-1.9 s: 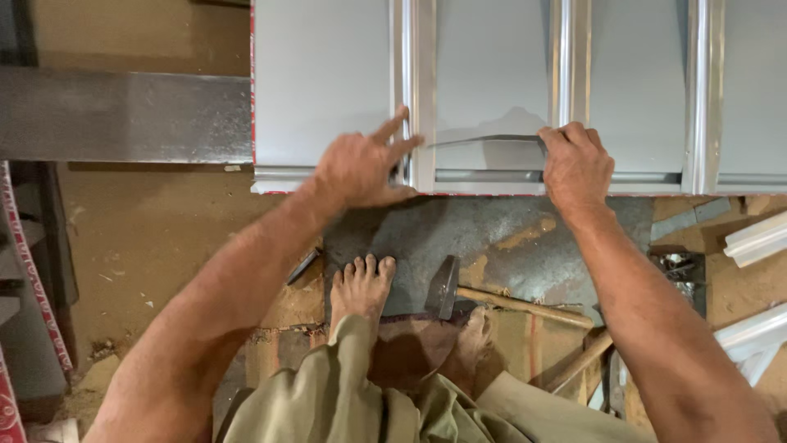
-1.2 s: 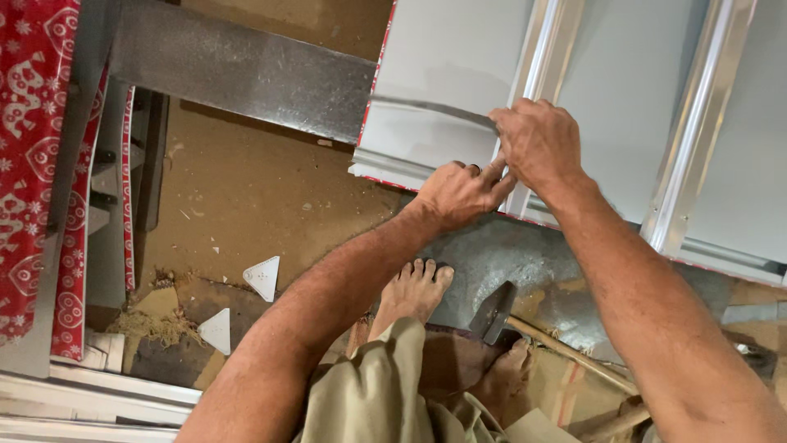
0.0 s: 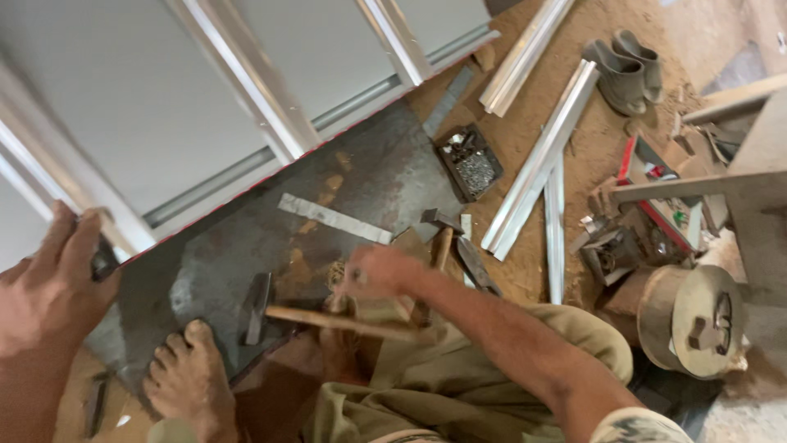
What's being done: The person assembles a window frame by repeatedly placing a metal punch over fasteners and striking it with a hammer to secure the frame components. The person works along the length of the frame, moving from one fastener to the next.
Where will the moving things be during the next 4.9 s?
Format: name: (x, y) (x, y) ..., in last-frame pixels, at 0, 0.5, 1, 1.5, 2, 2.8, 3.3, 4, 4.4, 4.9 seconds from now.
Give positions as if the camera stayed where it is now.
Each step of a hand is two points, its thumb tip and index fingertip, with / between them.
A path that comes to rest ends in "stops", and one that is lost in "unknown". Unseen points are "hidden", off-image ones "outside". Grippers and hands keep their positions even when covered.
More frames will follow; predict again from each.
wooden-handled hammer: (322, 320) (322, 320) (322, 320) (322, 320) (322, 320) (322, 320) (313, 303) (209, 191) (207, 193) (201, 172)
steel punch with mushroomed head: (103, 258) (116, 259) (125, 259) (146, 240) (126, 238) hidden hidden (142, 249) stops
grey ribbed sheet-metal panel with red edge: (209, 86) (209, 86) (209, 86) (209, 86) (176, 153) (139, 154) (79, 185) stops
left hand: (116, 257)/(94, 215) (123, 265)/(102, 218) (127, 261)/(111, 221) (117, 237)/(120, 199) (80, 237)/(82, 191) (100, 236)/(116, 200) (120, 239)/(122, 202) (184, 246)/(126, 203) stops
right hand: (357, 276)/(358, 268) (460, 183)/(464, 172) (433, 185)/(437, 182) (442, 165)/(441, 163) (204, 217)/(203, 215) (249, 242)/(277, 245) (325, 299)/(346, 298) (245, 217)/(273, 223) (236, 222)/(268, 228) (231, 213)/(264, 214)

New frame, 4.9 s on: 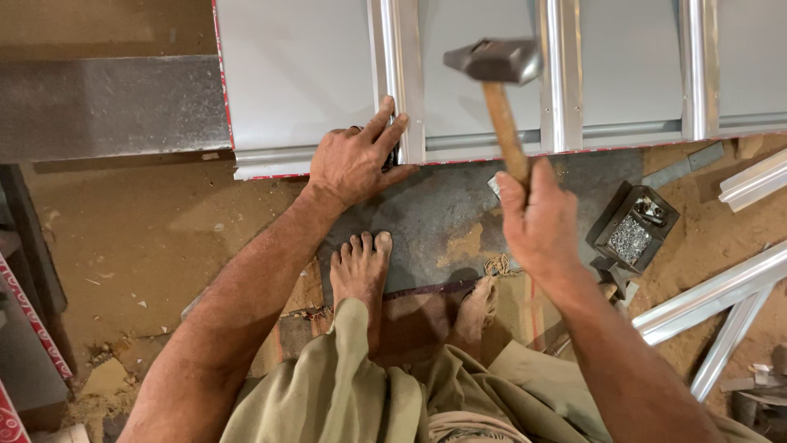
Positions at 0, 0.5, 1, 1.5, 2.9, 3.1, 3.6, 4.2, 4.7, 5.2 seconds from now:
wooden-handled hammer: (505, 130) (470, 149) (703, 178) (647, 162) (481, 276) stops
flat metal measuring strip: (498, 188) (498, 188) (498, 188) (498, 188) (498, 188) (498, 188) (498, 188) (514, 219) (521, 210) outside
steel punch with mushroomed head: (390, 159) (392, 156) (391, 154) (392, 149) (344, 150) (347, 151) (355, 125) (342, 162) (353, 69) (389, 28)
grey ribbed sheet-metal panel with red edge: (504, 74) (504, 74) (504, 74) (504, 74) (507, 55) (486, 74) (473, 74) (507, 72) outside outside
left hand: (412, 174)/(399, 120) (406, 173)/(401, 117) (376, 158)/(392, 111) (371, 146)/(392, 106) (330, 157)/(346, 120) (331, 144)/(342, 124) (323, 112)/(336, 103) (322, 157)/(333, 148) (387, 92)/(352, 69) (403, 23)/outside
right hand: (499, 174)/(511, 188) (477, 182)/(492, 198) (556, 157)/(555, 157) (527, 155)/(526, 159) (658, 231)/(660, 233) (590, 208)/(590, 201) (394, 137)/(398, 139) (497, 210)/(515, 201) (526, 230)/(531, 209) outside

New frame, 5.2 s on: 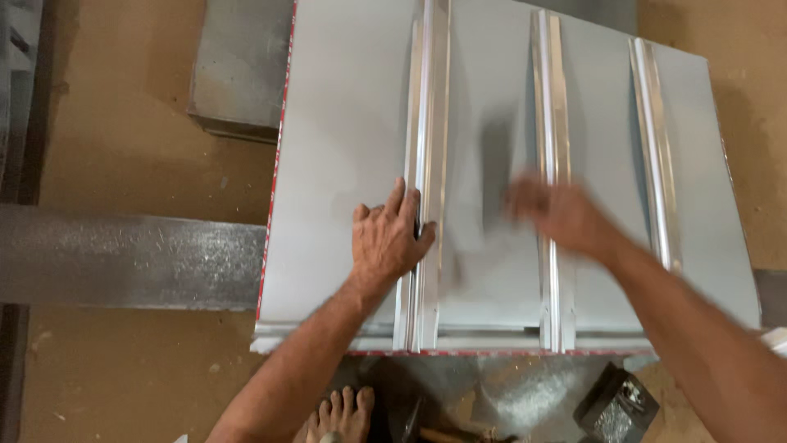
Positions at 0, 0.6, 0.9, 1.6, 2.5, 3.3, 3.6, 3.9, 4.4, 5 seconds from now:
wooden-handled hammer: (449, 437) (449, 437) (449, 437) (449, 437) (468, 371) (451, 348) (448, 354) (449, 357) (496, 339) (581, 373)
flat metal measuring strip: (497, 172) (339, 1) (331, 23) (433, 401) (507, 417) stops
steel punch with mushroomed head: (417, 229) (426, 233) (429, 232) (422, 243) (418, 240) (417, 236) (416, 236) (417, 237) (370, 244) (407, 318)
left hand: (430, 229)/(410, 191) (428, 227)/(413, 196) (429, 227)/(415, 197) (430, 239)/(413, 205) (430, 240)/(415, 235) (430, 238)/(414, 220) (428, 239)/(413, 218) (429, 239)/(416, 215) (395, 227)/(390, 237) (410, 329)/(413, 313)
right hand: (514, 207)/(511, 194) (377, 10)/(365, 6) (387, 22)/(364, 24) (496, 352)/(502, 360) (482, 414)/(495, 413) (479, 408)/(494, 412) (476, 410)/(489, 414) (476, 411)/(491, 413) (522, 407)/(521, 410) outside

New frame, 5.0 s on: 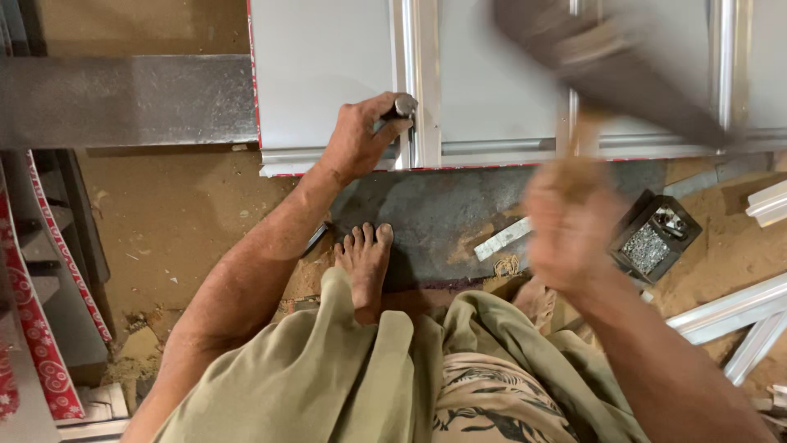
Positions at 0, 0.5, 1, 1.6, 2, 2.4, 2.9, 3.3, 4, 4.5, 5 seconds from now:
wooden-handled hammer: (585, 129) (486, 111) (465, 231) (502, 292) stops
steel punch with mushroomed head: (402, 111) (352, 80) (356, 84) (365, 121) (374, 69) (337, 92) (297, 98) (294, 82) (282, 56) (276, 45) (293, 76)
grey ribbed sheet-metal panel with red edge: (523, 76) (523, 76) (523, 76) outside outside outside outside outside outside outside outside
left hand: (407, 121)/(408, 106) (363, 80)/(367, 73) (365, 83)/(366, 80) (366, 120)/(358, 113) (387, 85)/(363, 66) (368, 102)/(345, 91) (316, 104)/(313, 94) (298, 83)/(292, 62) (297, 67)/(273, 48) (297, 57)/(269, 33) (308, 84)/(288, 62)
right hand: (536, 186)/(532, 191) (499, 165)/(502, 178) (476, 248)/(489, 257) (583, 126)/(605, 115) (571, 68)/(586, 57) (658, 242)/(664, 248) (664, 256)/(655, 255) (728, 173)/(719, 189) (400, 80)/(409, 79) (389, 72)/(407, 90) (441, 194)/(454, 196)

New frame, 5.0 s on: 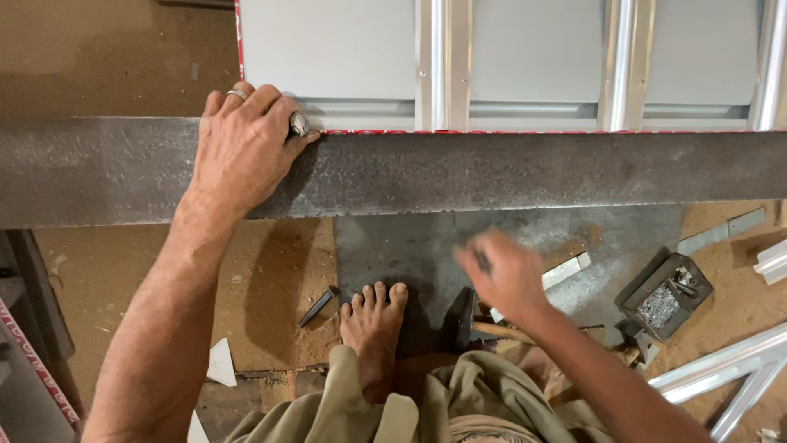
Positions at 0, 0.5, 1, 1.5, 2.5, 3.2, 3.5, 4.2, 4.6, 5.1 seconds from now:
wooden-handled hammer: (510, 333) (540, 310) (508, 147) outside (497, 313) (553, 341) (553, 341) (529, 337) (595, 243) (578, 158)
steel punch with mushroomed head: (296, 124) (427, 92) (429, 110) (430, 89) (378, 75) (309, 113) (313, 106) (315, 94) (472, 98) (468, 108)
grey ribbed sheet-metal panel with red edge: (523, 64) (560, 38) (560, 38) (560, 38) (560, 38) (587, 43) (589, 45) (588, 53) (587, 44) (587, 44)
left hand: (316, 135)/(291, 107) (430, 107)/(429, 95) (438, 124)/(432, 100) (434, 106)/(420, 90) (400, 83)/(387, 80) (319, 126)/(294, 101) (322, 125)/(300, 96) (334, 109)/(318, 100) (480, 119)/(468, 100) (475, 131)/(464, 99)
right hand: (462, 256)/(475, 256) (540, 323)/(552, 323) (535, 186)/(548, 180) (662, 140)/(658, 164) (502, 314)/(513, 319) (488, 178)/(481, 175) (470, 131)/(476, 130) (517, 345)/(533, 329) (603, 271)/(608, 271) (554, 185)/(570, 196)

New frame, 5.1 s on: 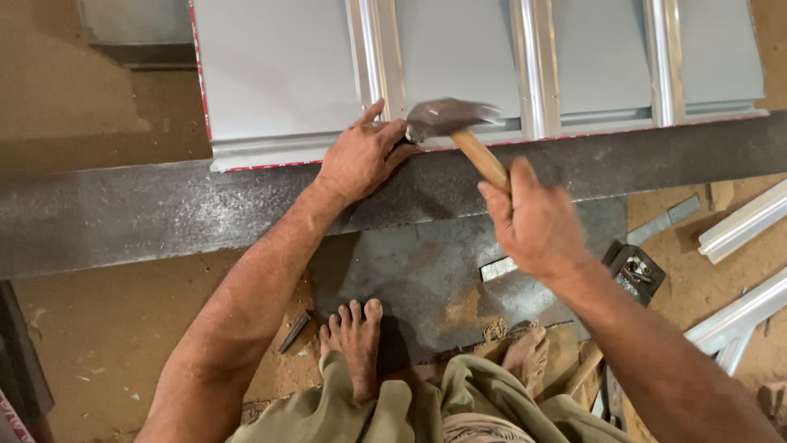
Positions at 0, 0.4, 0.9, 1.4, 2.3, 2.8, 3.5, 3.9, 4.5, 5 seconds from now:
wooden-handled hammer: (483, 161) (687, 110) (480, 150) (553, 97) (488, 332) (466, 317) (466, 317) (466, 317) (499, 327) (501, 211)
steel punch with mushroomed head: (407, 133) (408, 126) (405, 130) (400, 121) (480, 148) (312, 163) (342, 145) (342, 146) (337, 137) (377, 133)
grey ribbed sheet-metal panel with red edge: (480, 71) (480, 71) (480, 71) (480, 71) (467, 82) (365, 83) (360, 91) (360, 97) (344, 93) (359, 62)
left hand: (416, 152)/(404, 126) (413, 141)/(407, 121) (412, 146)/(404, 121) (406, 137)/(399, 123) (470, 145)/(466, 136) (325, 171)/(303, 158) (349, 158)/(331, 135) (350, 159)/(331, 137) (348, 153)/(334, 142) (387, 147)/(378, 123)
right hand: (483, 189)/(501, 198) (565, 121)/(555, 123) (489, 169)/(511, 181) (532, 146)/(528, 169) (497, 324)/(493, 321) (422, 291)/(426, 292) (384, 151)/(391, 144) (373, 152)/(390, 145) (488, 326)/(494, 307) (502, 239)/(518, 221)

